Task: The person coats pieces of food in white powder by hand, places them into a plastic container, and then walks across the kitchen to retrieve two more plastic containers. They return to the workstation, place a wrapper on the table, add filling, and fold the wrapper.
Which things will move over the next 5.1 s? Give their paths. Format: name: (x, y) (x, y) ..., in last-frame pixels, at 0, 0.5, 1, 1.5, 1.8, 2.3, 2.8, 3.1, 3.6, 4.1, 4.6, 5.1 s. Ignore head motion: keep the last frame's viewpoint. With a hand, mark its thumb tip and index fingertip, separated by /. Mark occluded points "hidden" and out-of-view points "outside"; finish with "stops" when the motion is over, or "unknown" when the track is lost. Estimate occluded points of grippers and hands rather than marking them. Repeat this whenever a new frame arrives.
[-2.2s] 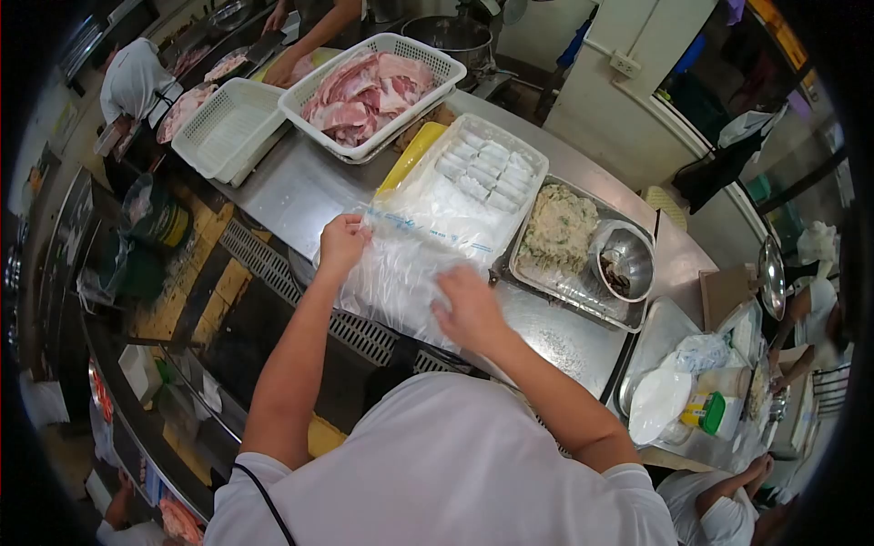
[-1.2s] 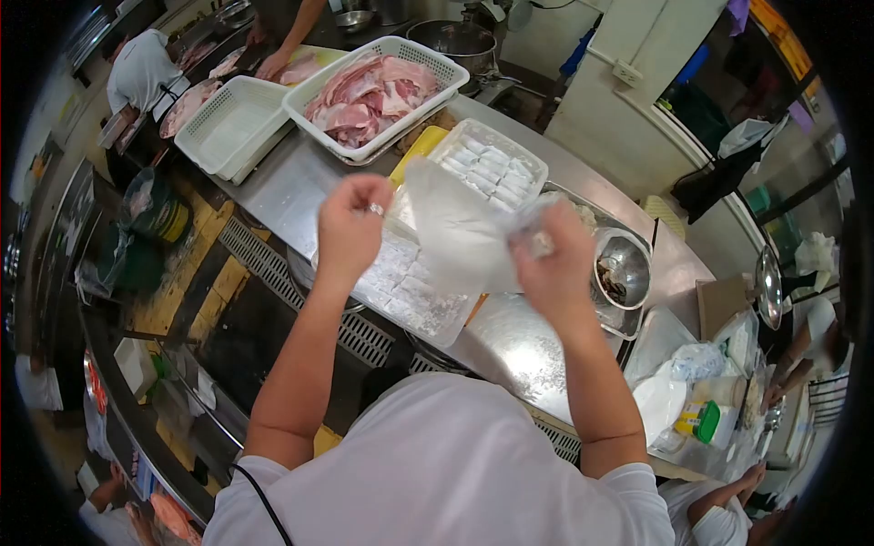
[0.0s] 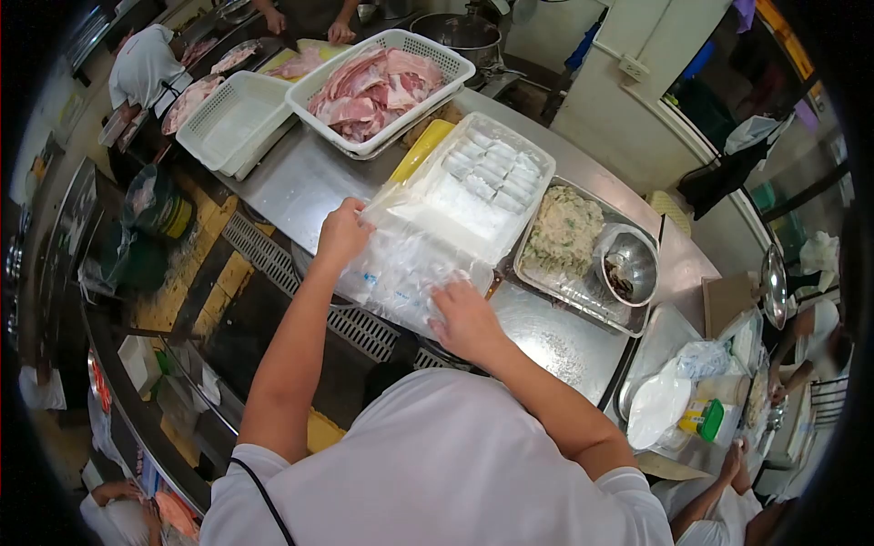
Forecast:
clear plastic sheet with blue print: (410, 266) (401, 262) (410, 267) (409, 267) (411, 268) (404, 266) (389, 266) (389, 267) (404, 264) (414, 267) stops
left hand: (370, 228)/(361, 210) (356, 224)/(351, 207) (361, 225)/(355, 205) (389, 246)/(389, 220) (383, 248)/(373, 218) (384, 254)/(376, 223) (361, 250)/(361, 219) (360, 258)/(371, 234) (377, 262)/(386, 229) (390, 279)/(391, 228) (390, 274)/(385, 232) (394, 261)/(389, 238)
right hand: (431, 320)/(433, 289) (432, 309)/(438, 289) (465, 279)/(474, 270) (463, 282)/(470, 269) (467, 279)/(472, 266) (433, 290)/(431, 266) (410, 300)/(406, 273) (407, 296)/(412, 266) (425, 284)/(439, 262) (454, 253)/(463, 222) (467, 260)/(471, 256) (470, 249)/(474, 234)

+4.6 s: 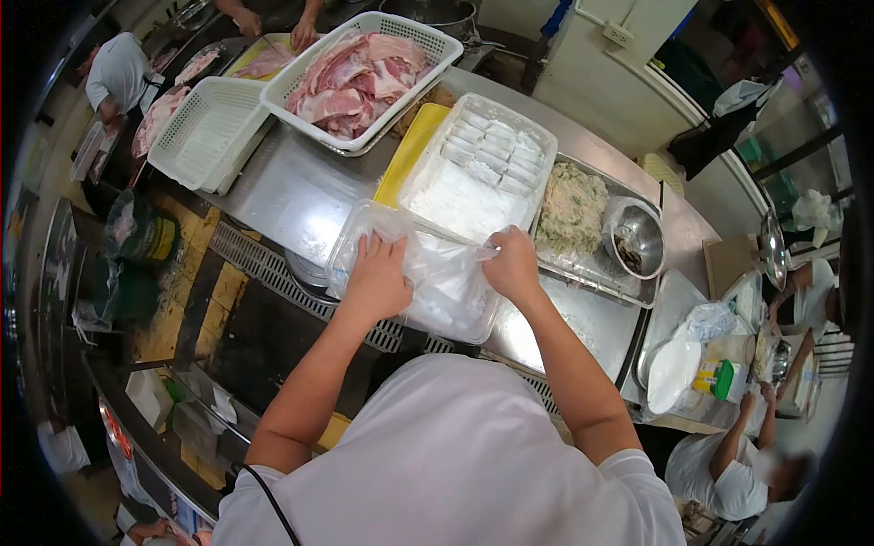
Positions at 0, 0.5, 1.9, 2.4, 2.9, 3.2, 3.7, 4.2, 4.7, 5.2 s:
clear plastic sheet with blue print: (430, 273) (433, 273) (410, 271) (400, 274) (399, 273) (399, 274) (407, 272) (427, 274) stops
left hand: (406, 278)/(394, 235) (409, 265)/(399, 240) (378, 252)/(384, 228) (362, 264)/(380, 241) (375, 268)/(378, 242) (377, 266)/(373, 238) (391, 253)/(380, 224) (401, 257)/(387, 229) unknown
right hand: (485, 254)/(488, 249) (490, 245)/(494, 230) (430, 299)/(435, 268) (420, 300)/(417, 267) (415, 302)/(403, 276) (411, 290)/(408, 259) (411, 293)/(412, 261) (451, 225)/(456, 207) (435, 214)/(424, 212) (442, 181)/(440, 166)

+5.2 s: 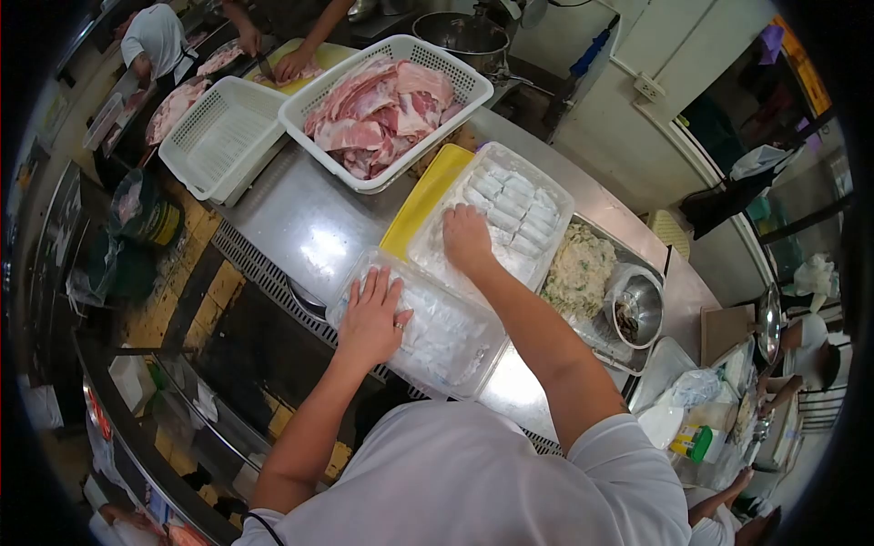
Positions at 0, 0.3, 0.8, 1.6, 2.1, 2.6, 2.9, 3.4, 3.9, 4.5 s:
powder-coated food roll: (467, 209) (447, 246) (471, 256) (484, 268) (497, 254) (464, 258) (477, 251) (492, 280) (382, 262) (386, 259)
left hand: (406, 313)/(395, 281) (406, 313)/(395, 280) (406, 313)/(395, 281) (411, 315)/(395, 284) (407, 317)/(396, 286) (409, 317)/(397, 287) (408, 316)/(396, 286) (409, 319)/(397, 291) (397, 322)/(392, 300) (374, 329)/(374, 317)
right hand: (454, 233)/(453, 216) (451, 251)/(449, 238) (474, 263)/(479, 247) (482, 274)/(494, 261) (493, 266)/(497, 252) (462, 257)/(479, 247) (471, 261)/(480, 243) (495, 283)/(495, 268) (395, 287)/(387, 265) (405, 294)/(392, 277)

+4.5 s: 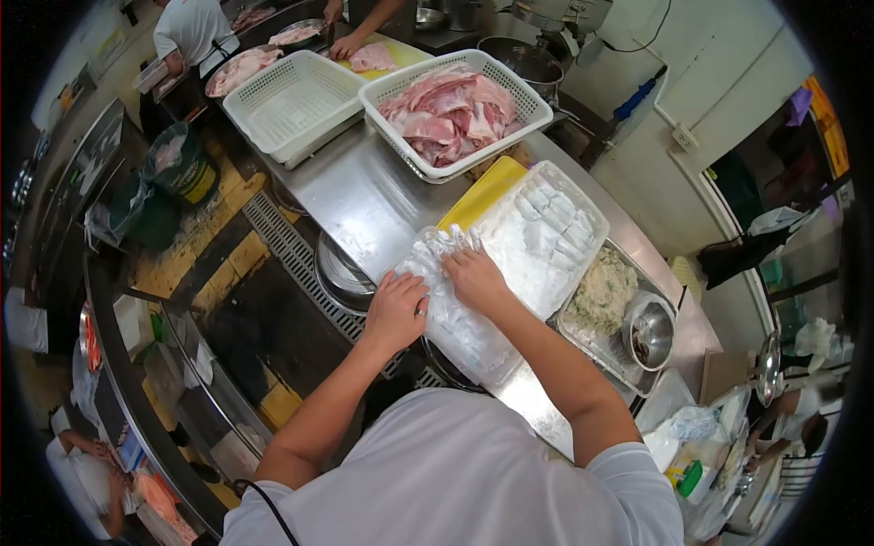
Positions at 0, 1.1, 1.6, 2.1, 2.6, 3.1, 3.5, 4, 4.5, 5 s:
powder-coated food roll: (533, 235) (532, 232) (519, 225) (521, 213) (534, 239) (520, 253) (526, 257) (521, 259) (487, 249) (427, 281)
left hand: (423, 301)/(425, 290) (454, 322)/(459, 315) (470, 324)/(474, 316) (470, 322)/(473, 314) (470, 326)/(474, 318) (467, 329)/(472, 322) (469, 329)/(474, 323) (465, 331)/(469, 322) (450, 341)/(443, 317) (442, 347)/(437, 332)
right hand: (455, 277)/(445, 259) (522, 239)/(529, 231) (513, 242)/(514, 225) (510, 224)/(525, 210) (533, 254)/(534, 244) (526, 270)/(525, 248) (533, 271)/(529, 249) (526, 264)/(523, 252) (499, 257)/(495, 236) (444, 301)/(432, 284)

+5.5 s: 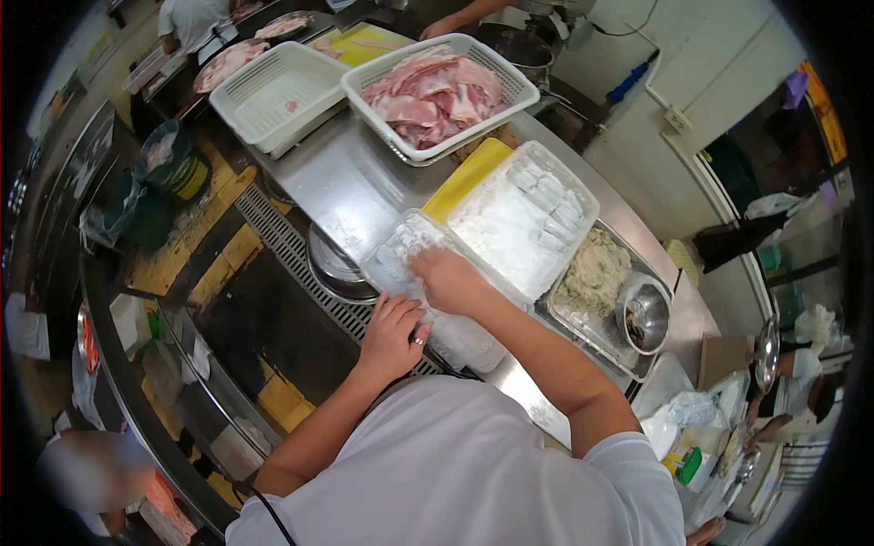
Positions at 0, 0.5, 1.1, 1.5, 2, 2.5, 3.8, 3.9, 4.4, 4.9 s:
powder-coated food roll: hidden (519, 251) (510, 254) (510, 243) (518, 240) (519, 241) (428, 262) (447, 255) stops
powder-coated food roll: hidden hidden hidden hidden hidden hidden (541, 243) (541, 243) (498, 243) (510, 235)
left hand: (427, 328)/(423, 314) (449, 332)/(447, 320) (446, 329)/(446, 318) (442, 329)/(443, 320) (440, 329)/(441, 319) (431, 325)/(431, 311) (407, 326)/(406, 318) (409, 327)/(408, 318) (436, 327)/(438, 318) (437, 326)/(439, 317)
right hand: (427, 287)/(417, 262) (518, 253)/(522, 246) (511, 259)/(516, 247) (510, 252)/(511, 237) (516, 248)/(517, 236) (516, 254)/(516, 240) (427, 278)/(421, 263) (480, 236)/(479, 224) (491, 241)/(490, 235) (503, 246)/(506, 232)

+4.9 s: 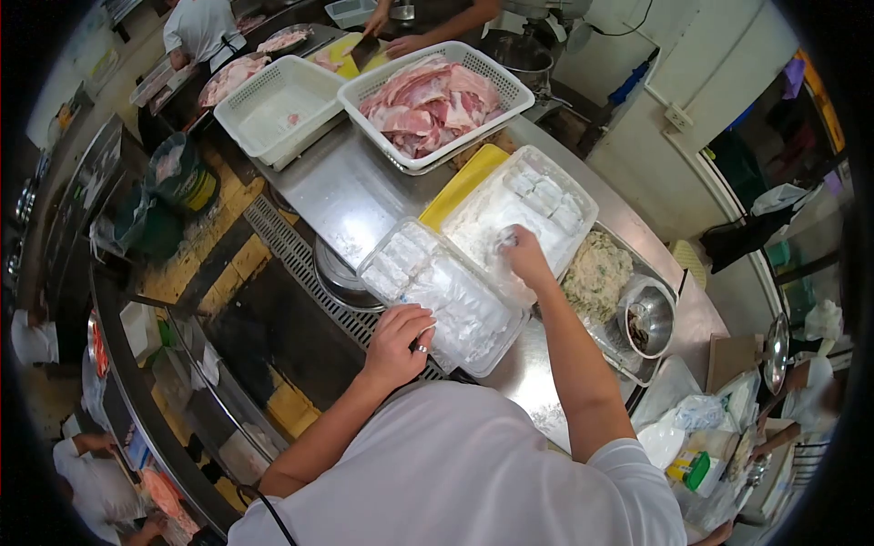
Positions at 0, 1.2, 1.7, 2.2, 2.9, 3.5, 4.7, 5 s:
powder-coated food roll: (505, 240) (429, 285) stops
powder-coated food roll: hidden (541, 200) (546, 204) (511, 222) (519, 216) (502, 250) (450, 264) (454, 289)
left hand: (429, 331)/(431, 322) (421, 324)/(424, 315) (451, 326)/(456, 316) (454, 316)/(460, 307) (424, 324)/(427, 316) (426, 325)/(429, 317) (427, 339)/(430, 329) (421, 339)/(424, 331)
right hand: (499, 251)/(503, 238) (475, 263)/(483, 247) (526, 220)/(539, 211) (501, 245)/(512, 234) (506, 221)/(510, 220) (496, 251)/(508, 245) (456, 278)/(446, 263) (460, 304)/(452, 290)

